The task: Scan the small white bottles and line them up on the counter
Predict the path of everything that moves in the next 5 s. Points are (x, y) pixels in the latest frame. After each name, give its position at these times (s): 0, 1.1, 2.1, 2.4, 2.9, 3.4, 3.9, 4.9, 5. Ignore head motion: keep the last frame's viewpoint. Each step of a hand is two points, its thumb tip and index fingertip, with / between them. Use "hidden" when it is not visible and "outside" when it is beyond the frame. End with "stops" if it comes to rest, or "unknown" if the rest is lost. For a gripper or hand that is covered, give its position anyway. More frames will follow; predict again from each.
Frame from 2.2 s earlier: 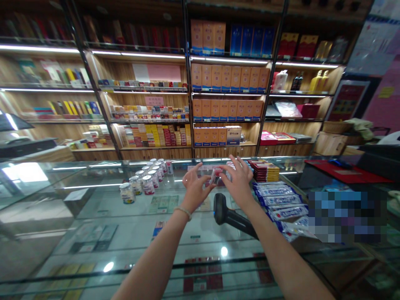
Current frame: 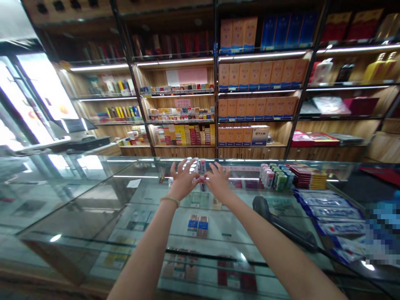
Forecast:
slim pink and white mint container: (202, 177) (203, 181) (202, 168) stops
left hand: (197, 180)/(198, 179) (198, 180)/(200, 176) (200, 173)/(201, 167) (201, 172)/(200, 167) (201, 171)/(200, 165) (202, 168)/(200, 158) (207, 159)/(205, 151) (243, 162)/(240, 155) (245, 162)/(243, 155)
right hand: (205, 179)/(204, 177) (207, 187)/(205, 175) (206, 176)/(204, 165) (205, 174)/(204, 163) (204, 174)/(204, 162) (206, 177)/(208, 159) (212, 171)/(214, 158) (265, 170)/(263, 157) (268, 171)/(266, 158)

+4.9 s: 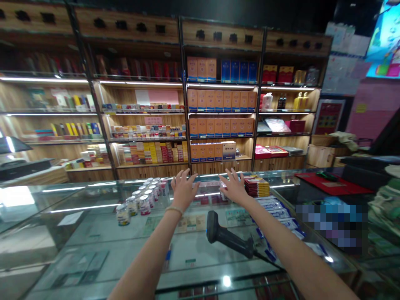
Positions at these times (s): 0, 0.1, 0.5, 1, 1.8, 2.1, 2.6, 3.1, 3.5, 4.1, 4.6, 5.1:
black barcode scanner: (227, 237) (227, 237) (227, 237) (227, 237) (227, 237) (227, 237) (227, 237) (227, 237) (227, 237) (227, 237) (221, 234) (217, 230)
slim pink and white mint container: (224, 193) (224, 193) (224, 193) (224, 193) (226, 191) (225, 191) (217, 188) (202, 189) (202, 191) (197, 189) stops
left hand: (198, 182)/(197, 175) (201, 183)/(200, 176) (214, 185)/(215, 177) (222, 190)/(223, 182) (224, 192)/(226, 190) (223, 190)/(224, 187) (215, 191)/(214, 186) (200, 198)/(198, 194) (194, 196)/(193, 192) (190, 194)/(189, 191) stops
right hand: (220, 188)/(219, 176) (223, 189)/(221, 176) (229, 191)/(226, 179) (229, 193)/(227, 181) (229, 190)/(229, 187) (228, 187)/(228, 186) (219, 182)/(220, 183) (210, 184)/(210, 184) (213, 191)/(211, 189) (210, 212)/(212, 196) (220, 241)/(221, 229) (219, 242)/(214, 221)

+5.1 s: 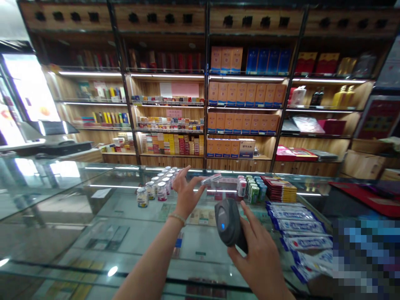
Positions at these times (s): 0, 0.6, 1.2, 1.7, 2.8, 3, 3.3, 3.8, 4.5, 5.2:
black barcode scanner: (234, 228) (233, 234) (235, 221) (239, 228) (239, 240) stops
slim pink and white mint container: (212, 179) (210, 178) (209, 178) (210, 179) (211, 179) (212, 179) (211, 180) (213, 182) (183, 183) (174, 186)
left hand: (204, 184)/(203, 181) (202, 183)/(201, 180) (202, 183)/(201, 179) (202, 184)/(202, 180) (203, 184)/(202, 180) (204, 185)/(203, 180) (209, 188)/(206, 184) (213, 190)/(211, 186) (179, 193)/(178, 185) (168, 190)/(170, 183)
right hand: (236, 242)/(232, 218) (235, 248)/(232, 231) (240, 231)/(238, 220) (238, 236)/(240, 226) (220, 186)/(222, 174) (222, 187)/(222, 175) (223, 185)/(219, 174) (220, 177)/(219, 173) (185, 179)/(185, 175) (177, 187)/(176, 185)

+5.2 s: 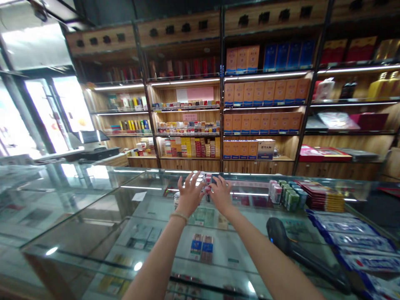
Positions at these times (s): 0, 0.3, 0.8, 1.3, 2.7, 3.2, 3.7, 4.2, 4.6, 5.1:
left hand: (203, 193)/(205, 186) (203, 193)/(205, 186) (203, 188)/(207, 184) (202, 185)/(206, 183) (207, 183)/(207, 170) (215, 176)/(212, 165) (232, 175)/(229, 165) (256, 176)/(253, 167) (265, 179)/(263, 170) (271, 187)/(273, 178)
right hand: (210, 190)/(208, 187) (211, 195)/(210, 184) (213, 195)/(210, 185) (213, 191)/(210, 180) (210, 192)/(213, 173) (221, 186)/(222, 171) (249, 182)/(248, 169) (278, 183)/(276, 170) (285, 188)/(283, 174) (280, 190)/(278, 177)

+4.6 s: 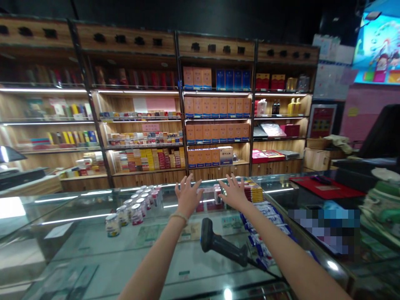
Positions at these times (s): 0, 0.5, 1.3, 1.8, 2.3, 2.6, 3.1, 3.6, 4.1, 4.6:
black barcode scanner: (222, 245) (222, 245) (222, 245) (222, 245) (222, 245) (222, 245) (222, 245) (222, 245) (222, 245) (215, 237)
slim pink and white mint container: (218, 197) (218, 197) (219, 195) (211, 196) (205, 198) (205, 198) (207, 201) (205, 199) (204, 199) (202, 198)
left hand: (202, 190)/(202, 181) (211, 195)/(214, 187) (213, 199)/(217, 194) (208, 201)/(208, 194) (203, 207)/(201, 201) (199, 205)/(199, 202) (199, 206)/(199, 202) (197, 204)/(197, 200) stops
right hand: (220, 194)/(220, 182) (218, 197)/(218, 185) (221, 193)/(220, 190) (215, 192)/(215, 191) (211, 195)/(210, 193) (214, 196)/(213, 193) (216, 201)/(215, 197) (216, 201)/(214, 192) (208, 249)/(215, 227) (214, 244)/(215, 233)

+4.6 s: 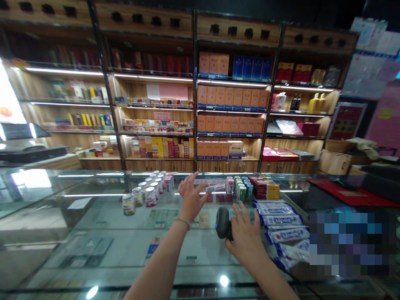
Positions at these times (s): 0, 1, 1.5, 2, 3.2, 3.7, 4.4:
right hand: (227, 234)/(229, 223) (229, 233)/(227, 214) (226, 232)/(229, 222) (227, 231)/(227, 221) (224, 228)/(230, 218) (219, 240)/(226, 221) (221, 187)/(219, 178)

